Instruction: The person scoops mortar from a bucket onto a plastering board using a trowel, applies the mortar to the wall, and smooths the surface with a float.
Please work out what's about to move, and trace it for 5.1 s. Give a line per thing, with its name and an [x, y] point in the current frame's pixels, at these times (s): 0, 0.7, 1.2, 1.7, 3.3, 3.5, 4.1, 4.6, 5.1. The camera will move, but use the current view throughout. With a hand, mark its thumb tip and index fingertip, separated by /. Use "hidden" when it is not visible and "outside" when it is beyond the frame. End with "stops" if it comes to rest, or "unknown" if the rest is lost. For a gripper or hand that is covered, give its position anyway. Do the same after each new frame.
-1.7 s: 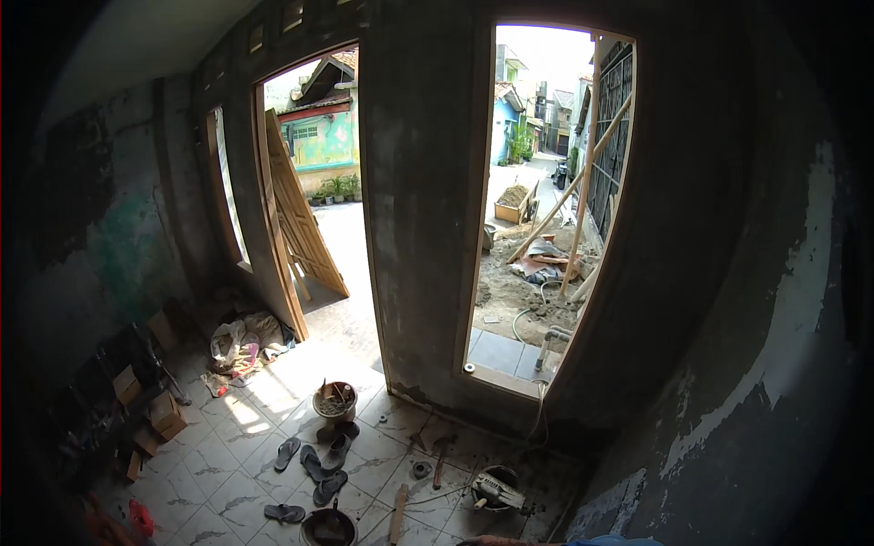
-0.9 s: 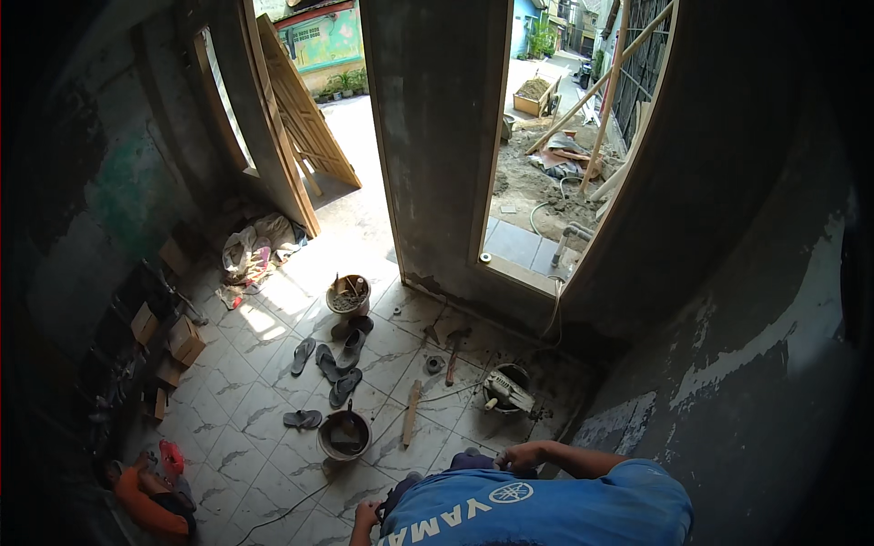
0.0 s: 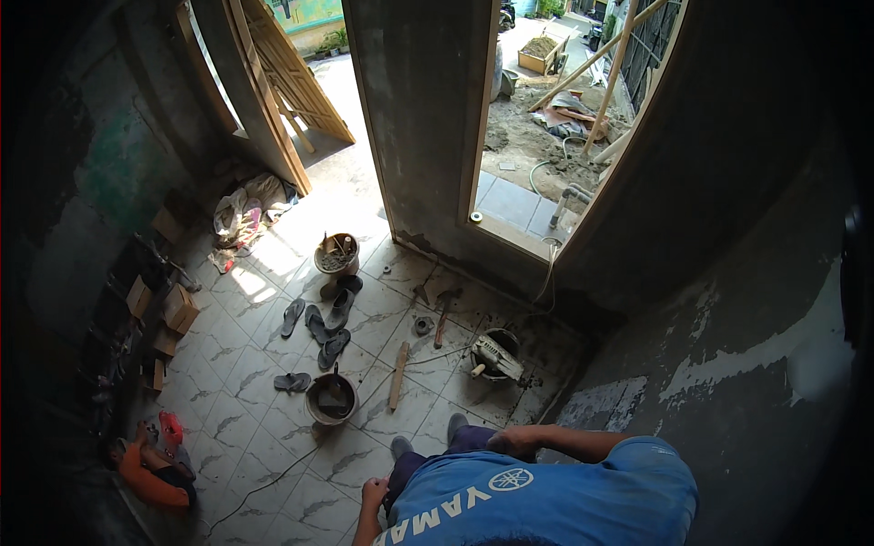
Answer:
left hand: [387, 478]/[385, 486] [381, 473]/[379, 480] [385, 481]/[383, 487] [395, 490]/[394, 495] [334, 545]/outside outside outside outside outside/[265, 545]
right hand: [502, 463]/[490, 456] [503, 450]/[489, 447] [463, 440]/[457, 443] [469, 446]/[461, 448] [269, 422]/[269, 417] [229, 468]/[227, 462] [244, 484]/[244, 478] [224, 527]/[226, 523] [215, 545]/[220, 542]

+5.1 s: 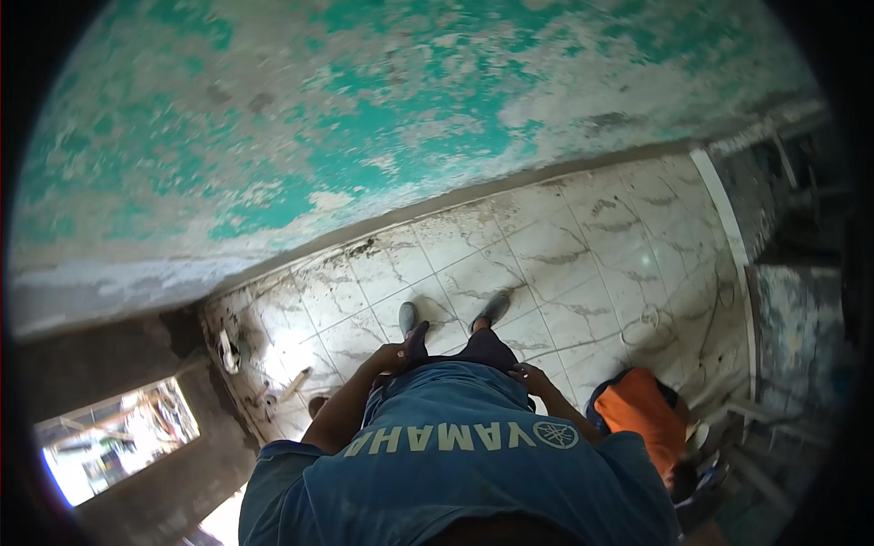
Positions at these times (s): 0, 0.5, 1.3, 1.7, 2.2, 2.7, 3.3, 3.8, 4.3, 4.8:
left hand: [409, 361]/[403, 357] [410, 389]/[408, 390] [360, 397]/[361, 397] [301, 389]/[305, 390] [232, 380]/[240, 385] [206, 396]/[213, 400] [224, 361]/[221, 360] [229, 370]/[226, 370] [227, 362]/[230, 363] [224, 376]/[229, 375]
right hand: [505, 376]/[513, 368] [489, 358]/[501, 351] [334, 363]/[346, 356] [273, 337]/[283, 329] [241, 333]/[248, 326] [208, 363]/[214, 359] [223, 298]/[218, 295] [219, 293]/[211, 292] [225, 308]/[224, 303] [234, 341]/[238, 341]

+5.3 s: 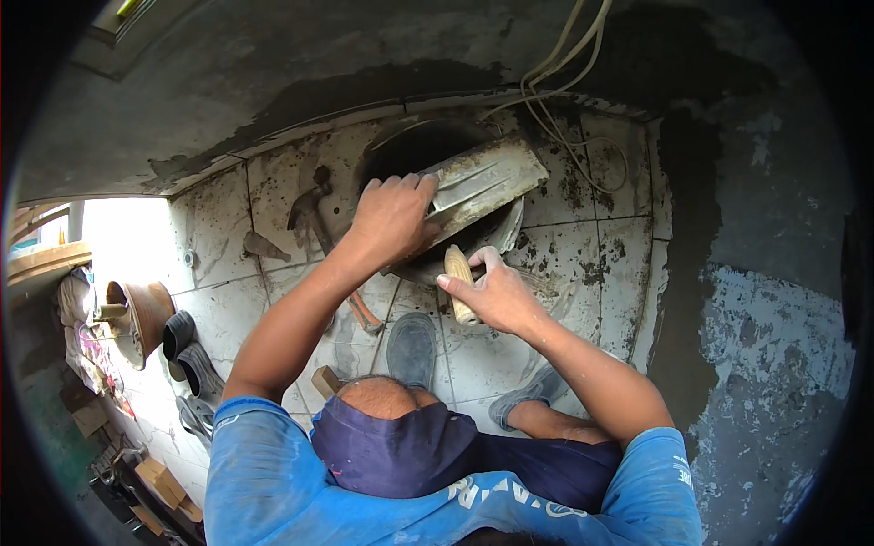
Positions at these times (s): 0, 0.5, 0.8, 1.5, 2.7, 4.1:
rectangular plastering float: [464, 194] [268, 182] [300, 205] [375, 172] stops
pointed trowel with wooden handle: [456, 266] [472, 238] [505, 226] [551, 224] [493, 306] [397, 268]
dark grey-green mortar bucket: [440, 191] [440, 191] [440, 191] [473, 208] [503, 238] [433, 211]
left hand: [431, 233]/[428, 181] [271, 233]/[264, 218] [306, 240]/[291, 215] [427, 221]/[413, 229] [451, 247]/[431, 259] [346, 231]/[339, 238]
right hand: [449, 281]/[479, 265] [501, 291]/[499, 268] [561, 292]/[558, 252] [600, 281]/[597, 241] [510, 344]/[505, 324] [406, 317]/[407, 289]

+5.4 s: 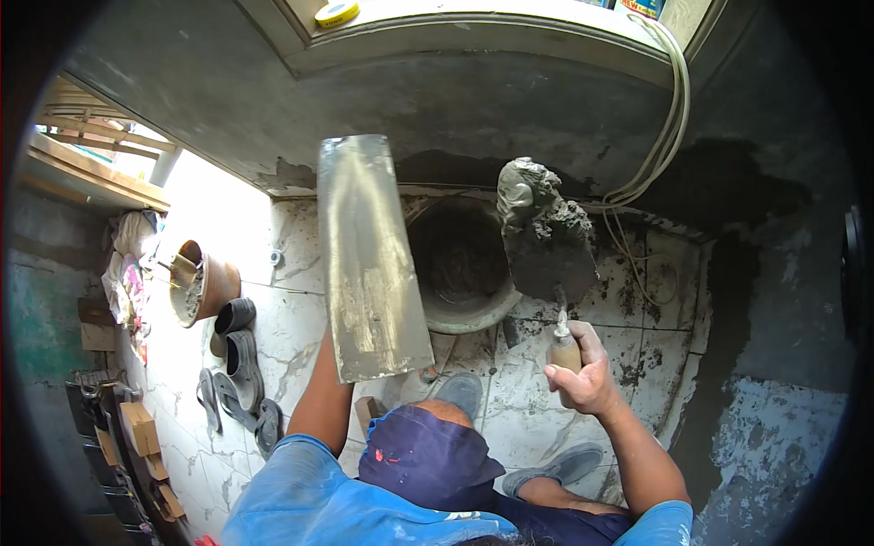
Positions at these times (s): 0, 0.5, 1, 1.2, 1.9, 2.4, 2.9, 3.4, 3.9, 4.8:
pointed trowel with wooden handle: [554, 273] [542, 241] [557, 303] [557, 326] [495, 261] [526, 261] [506, 316] [491, 313] [512, 277] [536, 276]
right hand: [549, 365]/[555, 327] [528, 283]/[550, 255] [570, 332]/[574, 313] [581, 356]/[586, 334] [516, 301]/[529, 284] [548, 296]/[554, 286] [519, 365]/[525, 362] [514, 352]/[507, 355] [515, 350]/[520, 321] [560, 312]/[557, 290]

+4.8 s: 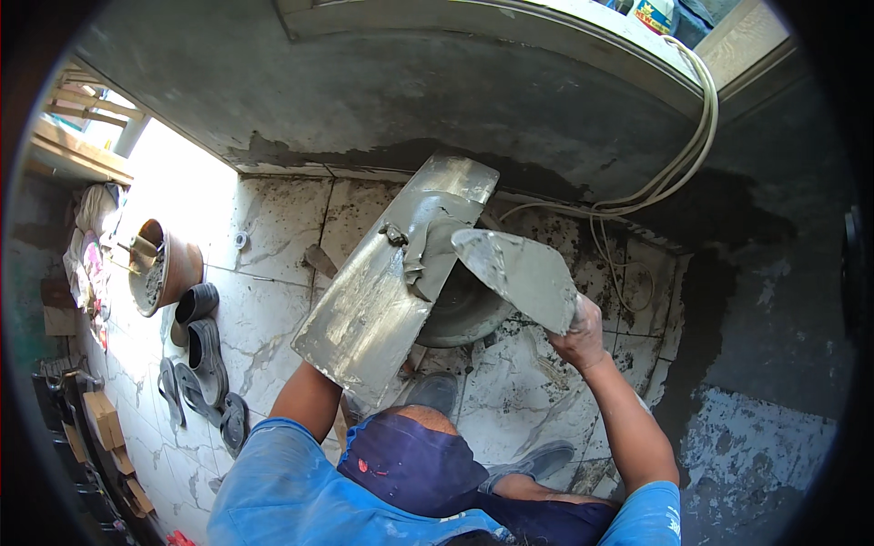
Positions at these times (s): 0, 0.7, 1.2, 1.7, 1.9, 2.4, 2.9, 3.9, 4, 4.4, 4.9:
rectangular plastering float: hidden hidden [646, 338] [644, 377] [644, 367] [639, 372] [640, 378] [660, 416] [639, 407] [647, 394] [637, 408]
pointed trowel with wooden handle: [530, 283] [501, 306] [509, 312] [518, 319] stops
right hand: [548, 319]/[549, 297] [508, 316]/[515, 298] [598, 437]/[631, 403] [609, 436]/[627, 421] [611, 429]/[622, 416] [594, 432]/[614, 416] [617, 386]/[628, 391] [631, 421]/[634, 419] [615, 419]/[618, 417] [636, 398]/[638, 407] [629, 408]/[636, 417]

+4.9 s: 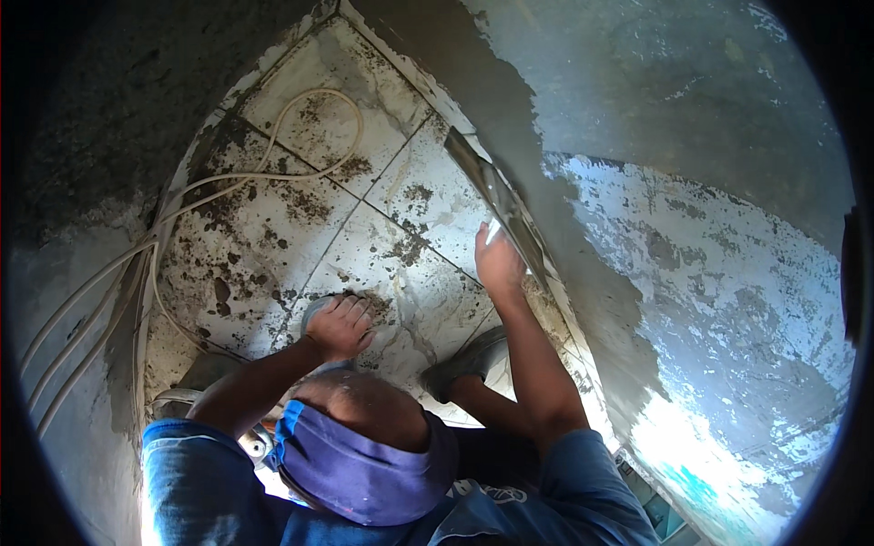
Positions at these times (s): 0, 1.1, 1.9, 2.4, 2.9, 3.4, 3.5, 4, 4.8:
rectangular plastering float: [497, 207] [512, 208] [527, 220] [566, 292] [574, 224] [499, 219] [504, 211] [530, 263] [526, 253]
right hand: [485, 223]/[507, 213] [495, 234]/[505, 243] [516, 246]/[525, 256] [546, 319]/[554, 316] [540, 250]/[541, 255] [488, 231]/[511, 222] [494, 231]/[515, 221] [520, 274]/[534, 267] [517, 265]/[534, 260]

